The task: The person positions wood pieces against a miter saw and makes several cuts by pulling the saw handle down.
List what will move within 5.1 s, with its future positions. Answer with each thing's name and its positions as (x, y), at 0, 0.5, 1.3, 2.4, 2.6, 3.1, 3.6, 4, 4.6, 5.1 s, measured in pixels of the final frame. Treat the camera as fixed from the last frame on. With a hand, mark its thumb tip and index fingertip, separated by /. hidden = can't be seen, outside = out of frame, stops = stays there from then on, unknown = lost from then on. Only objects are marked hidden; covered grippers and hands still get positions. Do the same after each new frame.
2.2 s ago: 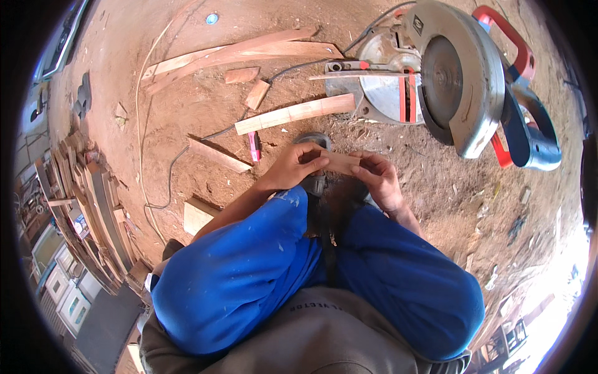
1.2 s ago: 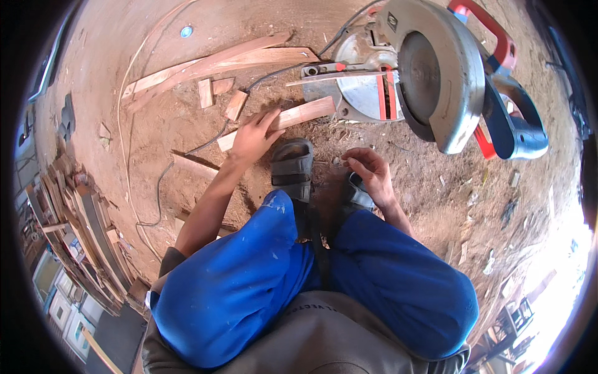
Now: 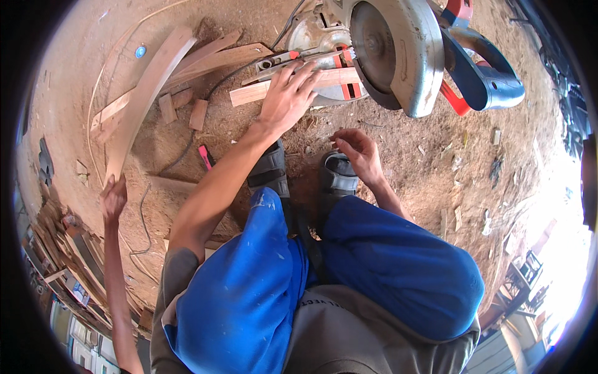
wood strip with red marks: (293, 83) (298, 82) (302, 74) stops
miter saw with blue handle: (404, 51) (404, 51) (404, 51) (404, 51) (404, 51) (404, 51) (404, 51) (400, 38) stops
left hand: (315, 94)/(319, 75) (264, 107)/(240, 82) (269, 96)/(241, 77) (265, 98)/(242, 80) (263, 98)/(240, 80) (269, 98)/(245, 74) (277, 128)/(277, 110) (284, 134)/(285, 118) stops
right hand: (340, 141)/(337, 136) (370, 100)/(374, 93) (373, 82)/(374, 74) (368, 86)/(372, 76) (368, 86)/(373, 76) (378, 93)/(386, 83) (484, 126)/(507, 98) (460, 107)/(468, 57) (477, 88)/(469, 60) (478, 93)/(471, 61)

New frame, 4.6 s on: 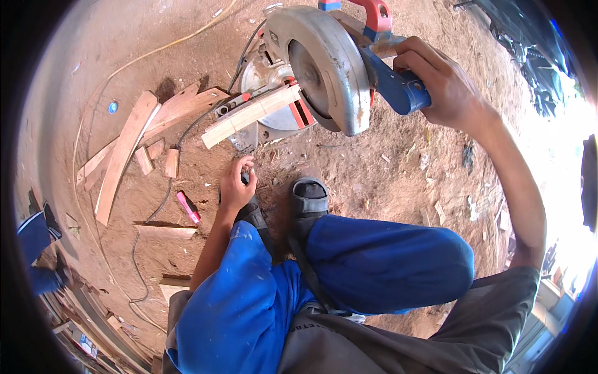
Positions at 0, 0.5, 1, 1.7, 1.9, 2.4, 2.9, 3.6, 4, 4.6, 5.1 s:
miter saw with blue handle: (332, 67) (331, 67) (328, 65) (330, 71) (331, 71) (332, 71) (332, 77) (330, 83) (327, 83) stops
left hand: (253, 171)/(253, 157) (253, 171)/(254, 157) (252, 171)/(253, 160) (242, 169)/(240, 155) (234, 156)/(217, 143) (227, 138)/(208, 132) stops
right hand: (414, 87)/(397, 65) (418, 92)/(401, 65) (415, 88)/(401, 65) (415, 99)/(407, 74) (416, 100)/(407, 77) (417, 101)/(408, 79) (408, 110)/(405, 93) (397, 121)/(397, 106) (391, 126)/(391, 111) (386, 128)/(384, 115) (381, 129)/(381, 117)

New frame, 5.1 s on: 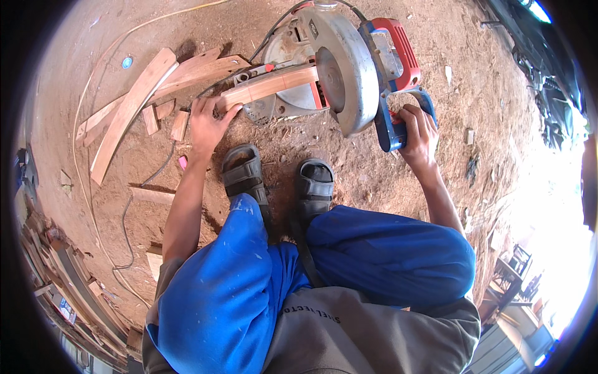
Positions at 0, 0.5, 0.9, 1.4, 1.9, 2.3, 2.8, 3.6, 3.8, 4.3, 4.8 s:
right hand: (398, 123)/(401, 110) (394, 124)/(398, 112) (392, 123)/(396, 112) (389, 124)/(394, 114) (390, 124)/(393, 113) (387, 124)/(392, 112) stops

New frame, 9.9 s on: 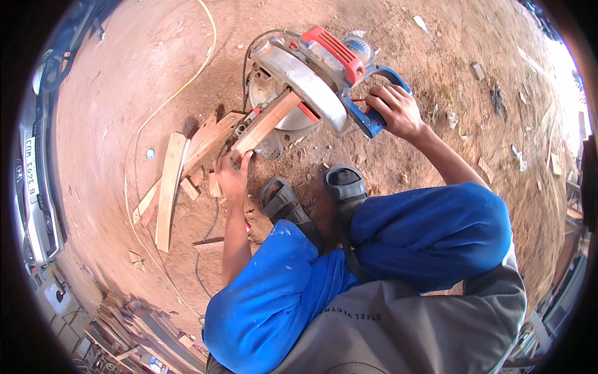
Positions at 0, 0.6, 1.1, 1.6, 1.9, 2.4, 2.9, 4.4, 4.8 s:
wood strip with red marks: (265, 122) (266, 123) (268, 125) (273, 125) (277, 122) (276, 116) stops
miter saw with blue handle: (308, 78) (309, 76) (312, 74) (316, 75) (317, 73) (320, 71) (319, 70) (319, 74) (321, 78)
left hand: (252, 155)/(238, 154) (253, 153)/(233, 147) (253, 161)/(238, 152) (261, 157)/(245, 149) (269, 150)/(252, 143) (270, 138)/(252, 137) (274, 136)/(257, 136) stops
right hand: (373, 112)/(368, 99) (374, 110)/(369, 97) (383, 98)/(372, 83) (387, 95)/(377, 79) (388, 94)/(379, 78) (388, 91)/(381, 77) (387, 93)/(380, 79) (386, 99)/(378, 83) (386, 99)/(377, 83)

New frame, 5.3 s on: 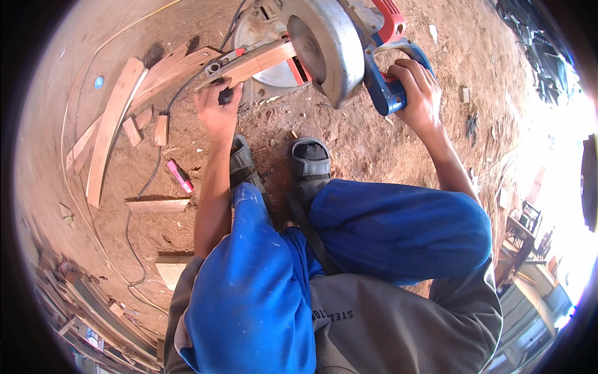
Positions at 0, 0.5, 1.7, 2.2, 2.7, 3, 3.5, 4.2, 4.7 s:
right hand: (391, 86)/(392, 68) (388, 87)/(390, 71) (385, 88)/(386, 73) (384, 90)/(385, 73) (384, 88)/(384, 74) (382, 88)/(382, 76) (380, 88)/(381, 76) (378, 88)/(380, 77) (375, 89)/(378, 76)

